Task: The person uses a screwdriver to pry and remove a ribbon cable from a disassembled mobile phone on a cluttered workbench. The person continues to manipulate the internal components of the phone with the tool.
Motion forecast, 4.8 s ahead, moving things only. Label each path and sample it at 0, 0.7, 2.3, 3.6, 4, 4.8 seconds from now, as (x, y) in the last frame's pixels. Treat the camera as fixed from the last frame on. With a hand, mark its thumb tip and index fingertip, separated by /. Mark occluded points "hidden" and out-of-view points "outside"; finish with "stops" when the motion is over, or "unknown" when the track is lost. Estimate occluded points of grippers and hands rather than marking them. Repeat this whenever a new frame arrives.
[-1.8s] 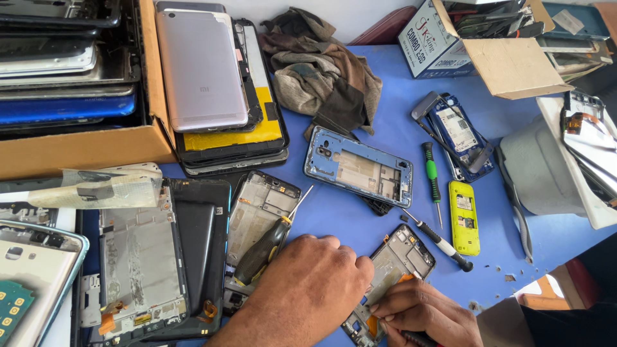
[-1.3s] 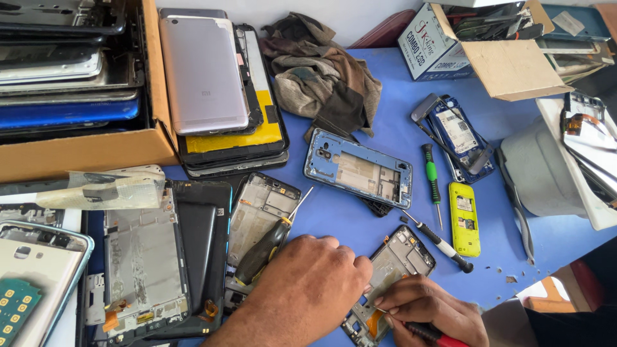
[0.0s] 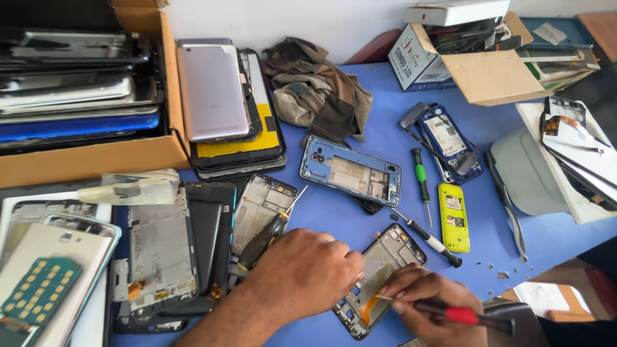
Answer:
red and black screwdriver: (448, 312) (491, 270) hidden (401, 322) (395, 325) (381, 317)
phone frame with long orange ribbon cable: (380, 280) (365, 275) (380, 279) (380, 279) (386, 291) (387, 288)
left hand: (358, 277)/(342, 272) (371, 332)/(374, 326) outside (352, 338)/(351, 334) (353, 309)/(353, 307) (354, 305)/(352, 309)
right hand: (398, 307)/(408, 302) (452, 274)/(444, 266) (424, 291)/(414, 284) (397, 333)/(408, 325) (398, 331)/(395, 316) (399, 326)/(397, 319)

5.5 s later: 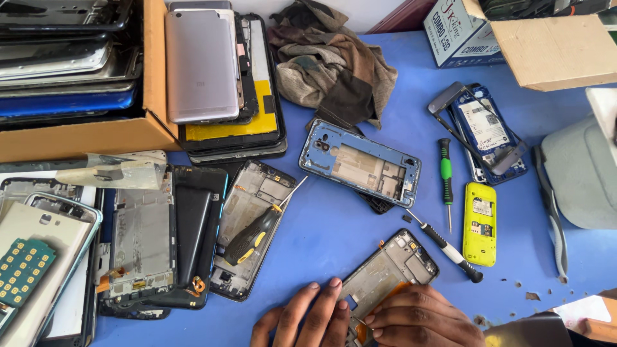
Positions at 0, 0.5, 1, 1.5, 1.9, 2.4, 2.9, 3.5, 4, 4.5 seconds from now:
red and black screwdriver: (398, 343) outside outside outside outside outside outside outside outside outside
left hand: (341, 307)/(338, 306) (343, 320)/(337, 315) (359, 343)/(336, 312) (347, 326)/(338, 315) (352, 336)/(341, 313) (346, 325)/(338, 318) outside/(337, 317) stops
right hand: (380, 342)/(384, 333) (378, 346)/(389, 343) (382, 344)/(390, 342) (378, 341)/(388, 340) (376, 343)/(389, 336) (373, 342)/(384, 336) (398, 336)/(404, 331) (378, 346)/(387, 339) (378, 346)/(387, 341) (393, 328)/(399, 324)

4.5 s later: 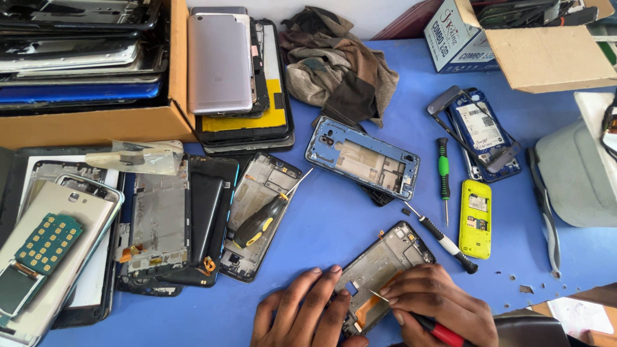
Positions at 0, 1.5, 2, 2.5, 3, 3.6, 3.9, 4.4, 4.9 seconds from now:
red and black screwdriver: (436, 329) (425, 330) (428, 331) (439, 330) (435, 333) outside stops
left hand: (364, 332)/(337, 295) (345, 299)/(336, 297) (342, 306)/(336, 299) (343, 308)/(337, 302) (363, 333)/(337, 298) (372, 345)/(342, 298) stops
right hand: (390, 306)/(395, 300) (375, 310)/(385, 307) (385, 302)/(393, 300) (394, 306)/(399, 304) (392, 310)/(397, 306) (383, 332)/(393, 327) (394, 326)/(399, 322) (393, 330)/(401, 324) (390, 330)/(396, 325)

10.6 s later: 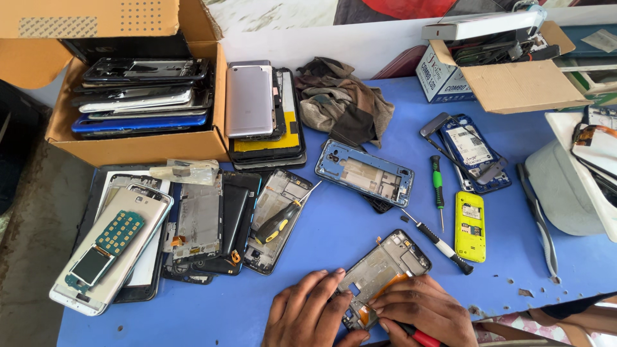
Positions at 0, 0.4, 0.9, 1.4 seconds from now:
red and black screwdriver: (418, 336) (422, 335) (459, 325) (468, 327)
left hand: (367, 331)/(342, 294) (367, 331)/(342, 294) (366, 315)/(352, 301) (359, 303)/(352, 297)
right hand: (377, 321)/(383, 315) (381, 322)/(385, 313) (417, 307)/(417, 302) (423, 310)/(422, 305)

